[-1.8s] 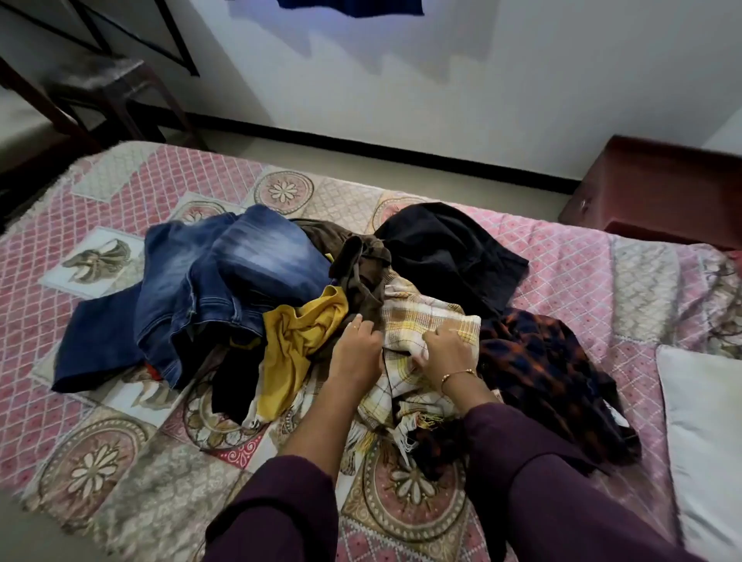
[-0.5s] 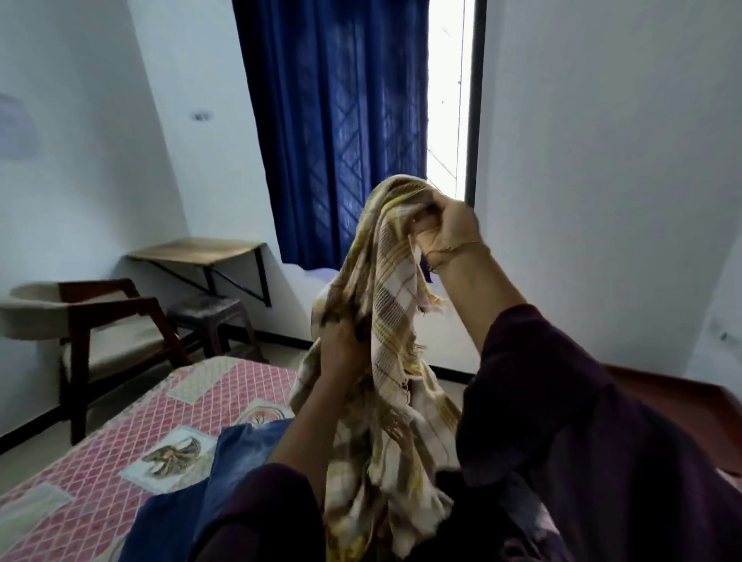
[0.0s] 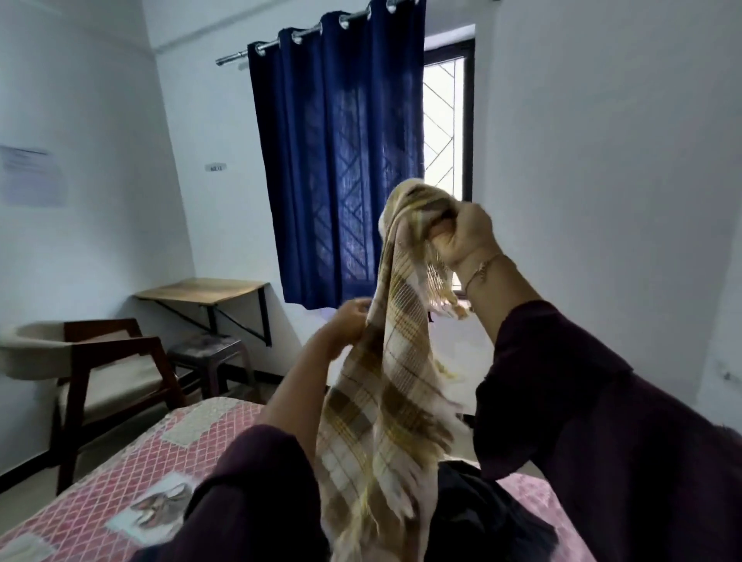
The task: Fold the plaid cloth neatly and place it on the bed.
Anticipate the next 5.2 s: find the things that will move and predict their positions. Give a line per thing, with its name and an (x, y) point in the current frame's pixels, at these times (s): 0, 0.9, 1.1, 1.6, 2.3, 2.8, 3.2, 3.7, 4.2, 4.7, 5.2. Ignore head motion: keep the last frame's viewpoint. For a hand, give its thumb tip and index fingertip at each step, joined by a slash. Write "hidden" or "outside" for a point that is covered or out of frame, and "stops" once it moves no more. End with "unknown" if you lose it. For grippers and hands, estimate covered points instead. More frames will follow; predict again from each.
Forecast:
yellow-brown plaid cloth: (388, 371) (424, 402) (415, 374) (375, 312) (380, 370) (376, 392) (402, 393) (382, 412) (345, 411) (394, 434) (400, 415)
left hand: (384, 318)/(387, 317) (386, 246)/(402, 256) (374, 203)/(399, 209) (287, 148)/(340, 156) (357, 264)/(371, 270) (337, 268)/(344, 293) (333, 301)/(349, 306) (307, 278)/(338, 291) (299, 253)/(327, 271) (254, 280)/(260, 284) (282, 288)/(298, 298)
right hand: (444, 203)/(434, 193) (460, 287)/(465, 292) (389, 275)/(402, 276) (429, 304)/(418, 304) (393, 273)/(392, 275) (407, 274)/(394, 287) (426, 257)/(403, 263) (444, 276)/(432, 281) (400, 305)/(425, 287) (493, 280)/(489, 267) (463, 251)/(467, 218)

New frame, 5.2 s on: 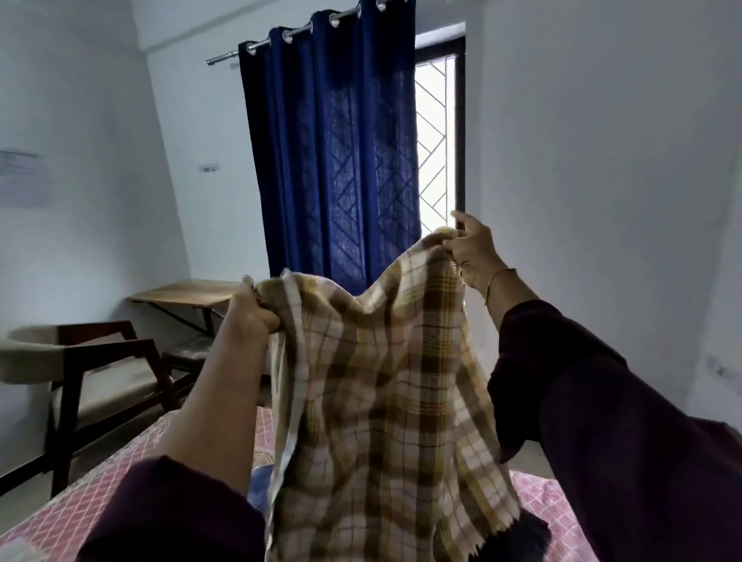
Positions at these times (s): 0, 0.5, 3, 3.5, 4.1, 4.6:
yellow-brown plaid cloth: (383, 411) (356, 402) (334, 445) (332, 402) (355, 409) (354, 444)
left hand: (263, 285)/(280, 295) (211, 259)/(224, 260) (132, 272)/(124, 265) (188, 204)/(175, 177) (334, 215)/(338, 237) (319, 241)/(327, 258)
right hand: (446, 246)/(450, 213) (485, 252)/(482, 242) (440, 264)/(449, 240) (388, 180)/(394, 186) (342, 222)/(341, 207) (337, 292)/(327, 296)

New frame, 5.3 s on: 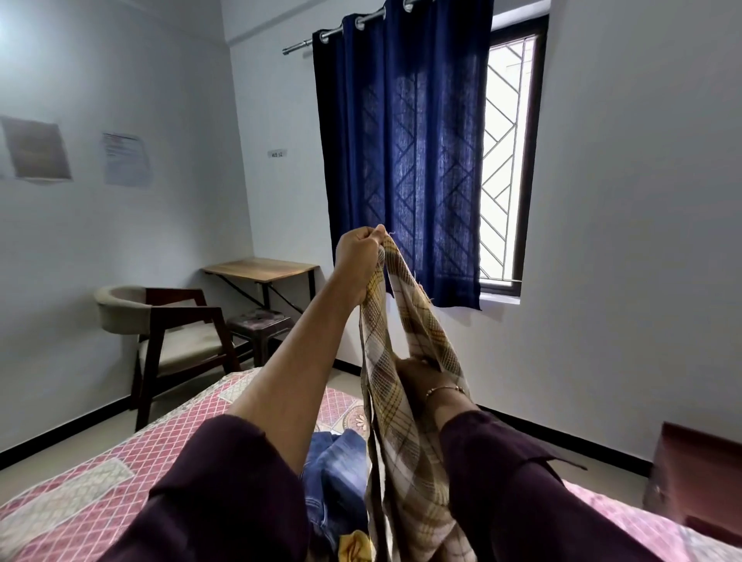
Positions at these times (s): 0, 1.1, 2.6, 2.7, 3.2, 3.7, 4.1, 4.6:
yellow-brown plaid cloth: (406, 423) (391, 414) (387, 381) (390, 390) (359, 394) (218, 410) (96, 392) (118, 366)
left hand: (379, 227)/(383, 246) (325, 257)/(297, 260) (269, 202)/(272, 206) (281, 208)/(281, 214) (230, 222)/(229, 217) (130, 263)/(100, 237) outside (67, 261)/(73, 255)
right hand: (387, 367)/(392, 354) (468, 285)/(492, 301) (498, 199)/(493, 200) (500, 201)/(494, 202) (440, 229)/(441, 216) (282, 257)/(287, 241) (193, 259)/(198, 245) (206, 266)/(208, 267)

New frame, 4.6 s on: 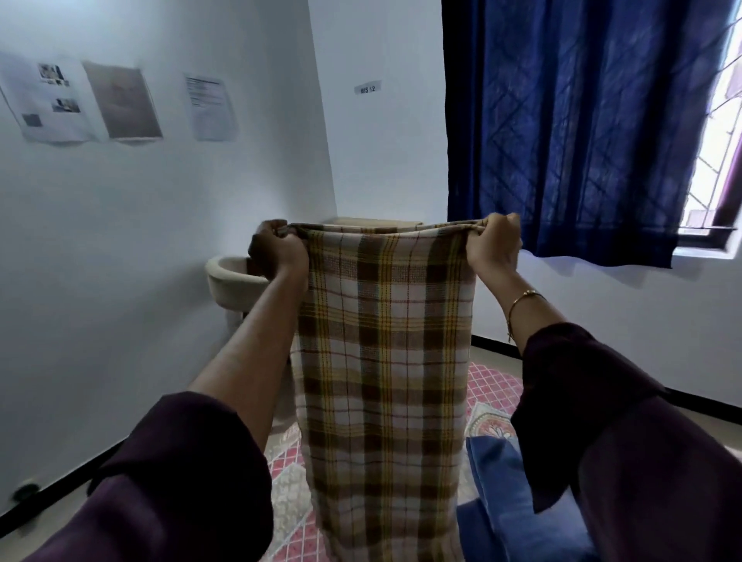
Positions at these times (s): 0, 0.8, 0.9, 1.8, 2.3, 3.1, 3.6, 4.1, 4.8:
yellow-brown plaid cloth: (383, 388) (371, 246) (355, 276) (329, 438) (331, 428) (391, 402) (408, 411) (407, 414) (405, 384)
left hand: (285, 233)/(286, 224) (319, 200)/(316, 204) (311, 235)/(308, 237) (248, 483)/(242, 491) (256, 464)/(256, 463) (373, 351)/(370, 350) (396, 351)/(394, 351) (385, 389)/(371, 392) (387, 347)/(387, 352)
right hand: (481, 229)/(479, 232) (445, 211)/(440, 210) (431, 261)/(424, 261) outside (350, 555)/outside (457, 396)/(454, 391) (463, 382)/(476, 375) (443, 411)/(459, 426) (443, 380)/(454, 382)

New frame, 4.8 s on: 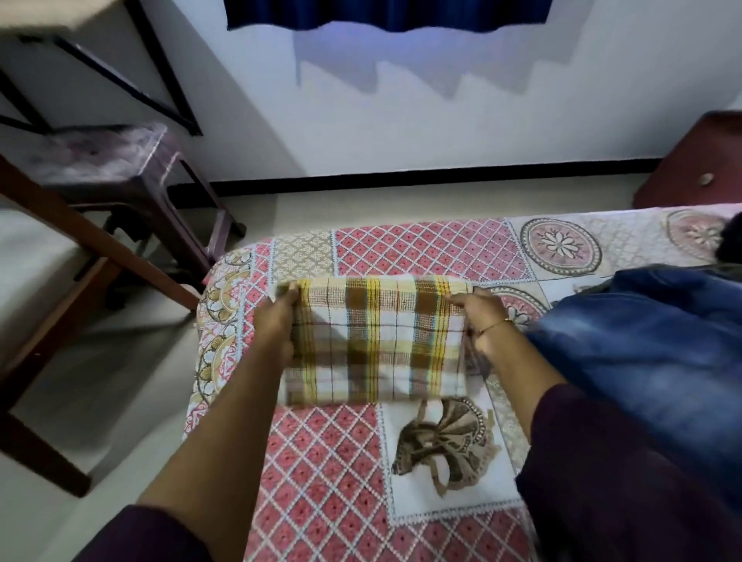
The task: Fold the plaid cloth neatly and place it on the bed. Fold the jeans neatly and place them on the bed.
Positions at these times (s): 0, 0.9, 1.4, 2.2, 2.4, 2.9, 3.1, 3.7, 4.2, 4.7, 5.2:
yellow-brown plaid cloth: (377, 338) (375, 419) (376, 395) (380, 394) (382, 394) (322, 399) (316, 405) (321, 403) (303, 362) (285, 288) (285, 287)
left hand: (295, 284)/(298, 293) (295, 421)/(271, 433) (310, 353)/(304, 373) (410, 407)/(385, 354) (407, 402)/(373, 355) (287, 382)/(303, 390) (290, 396)/(276, 401) (301, 393)/(270, 393) (269, 345)/(288, 359) (255, 298)/(244, 294) (258, 298)/(239, 291)
right hand: (443, 296)/(453, 287) (437, 387)/(450, 387) (438, 345)/(442, 344) (429, 358)/(457, 360) (428, 368)/(452, 364) (285, 413)/(289, 396) (310, 383)/(310, 357) (310, 398)/(314, 361) (323, 337)/(332, 340) (299, 288)/(308, 275) (298, 293)/(313, 274)

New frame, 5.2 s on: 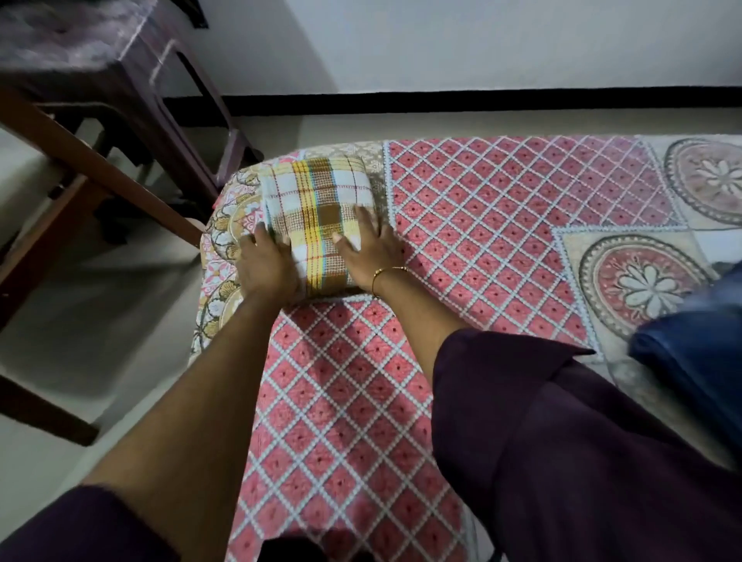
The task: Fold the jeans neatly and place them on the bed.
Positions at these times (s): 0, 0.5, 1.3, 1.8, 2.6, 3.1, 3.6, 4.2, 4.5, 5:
yellow-brown plaid cloth: (319, 226) (305, 217) stops
blue jeans: (696, 353) (696, 353) (719, 365) outside (723, 423) (639, 433) (621, 431) (577, 441) (584, 426) (584, 426)
left hand: (280, 238)/(254, 228) (531, 370)/(512, 340) outside unknown
right hand: (339, 235)/(359, 208) (555, 374)/(572, 343) outside unknown

